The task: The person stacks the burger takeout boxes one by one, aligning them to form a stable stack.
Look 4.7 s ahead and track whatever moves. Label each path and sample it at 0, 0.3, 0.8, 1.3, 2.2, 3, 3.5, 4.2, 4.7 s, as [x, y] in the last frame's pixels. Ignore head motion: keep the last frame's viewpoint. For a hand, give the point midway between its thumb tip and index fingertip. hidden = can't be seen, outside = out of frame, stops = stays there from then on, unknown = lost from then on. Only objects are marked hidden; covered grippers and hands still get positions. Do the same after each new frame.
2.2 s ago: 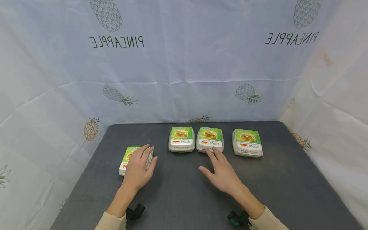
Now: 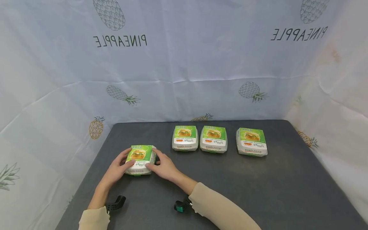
green and white burger box: [140, 160] [140, 160] [145, 158] [155, 155] [182, 155] [202, 162] [206, 169] stops
left hand: [130, 155] [131, 155] [135, 152] [144, 151] [172, 151] [194, 158] [198, 164] [195, 164] [182, 152]
right hand: [147, 158] [147, 158] [152, 154] [163, 152] [193, 151] [213, 159] [216, 165] stops

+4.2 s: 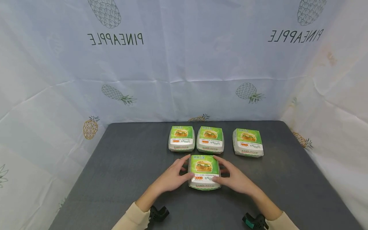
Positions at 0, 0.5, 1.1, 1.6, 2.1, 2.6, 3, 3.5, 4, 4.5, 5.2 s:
green and white burger box: [182, 139] [182, 139] [182, 139] [183, 138] [183, 139] [182, 138] [180, 137] [181, 136] [183, 140] [188, 146] [195, 155]
left hand: [192, 165] [179, 153] [175, 137] [177, 135] [178, 135] [176, 135] [173, 134] [174, 134] [177, 137] [182, 143] [189, 152]

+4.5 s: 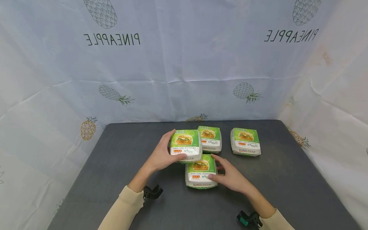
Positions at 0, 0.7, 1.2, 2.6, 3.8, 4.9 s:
green and white burger box: [186, 146] [193, 155] [197, 159] [200, 162] stops
left hand: [180, 143] [187, 152] [192, 156] [194, 159] stops
right hand: [210, 167] [211, 166] [217, 159] [222, 158] [253, 141] [254, 140]

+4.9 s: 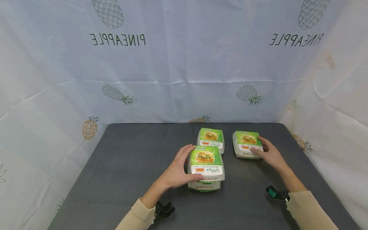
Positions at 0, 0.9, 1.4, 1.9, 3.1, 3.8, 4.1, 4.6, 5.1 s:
green and white burger box: [248, 145] [247, 144] [246, 140] [244, 138] [228, 144] [217, 151] [214, 152] [213, 154] [207, 155]
left hand: [199, 162] [199, 162] [200, 162] [199, 163] [200, 162] [200, 162] [200, 162] [194, 157] [196, 155]
right hand: [257, 143] [257, 143] [258, 140] [258, 137] [242, 143] [229, 149] [228, 150] [230, 155] [224, 158]

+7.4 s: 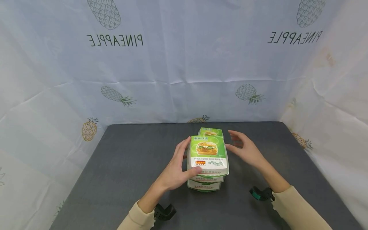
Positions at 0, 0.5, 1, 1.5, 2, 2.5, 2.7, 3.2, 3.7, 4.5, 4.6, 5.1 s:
green and white burger box: [210, 132] [210, 132] [210, 133] [209, 132] [211, 133] [217, 130] [219, 128] [224, 123] [229, 117] [230, 118] [230, 120] [230, 134]
right hand: [229, 139] [223, 140] [219, 141] [219, 140] [220, 139] [226, 132] [227, 129] [233, 121] [238, 115] [239, 115] [239, 117] [235, 129]

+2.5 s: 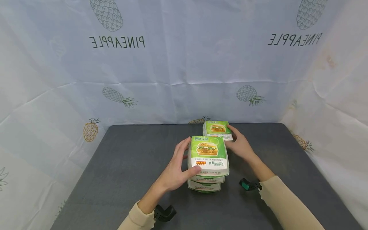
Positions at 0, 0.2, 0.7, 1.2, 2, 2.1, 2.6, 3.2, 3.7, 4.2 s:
green and white burger box: [217, 130] [219, 129] [224, 123] [228, 117] [227, 117] [227, 119] [223, 130] [215, 140] [212, 141] [211, 141]
right hand: [226, 133] [228, 130] [233, 122] [239, 116] [239, 116] [239, 118] [235, 130] [226, 140] [225, 142] [227, 144]

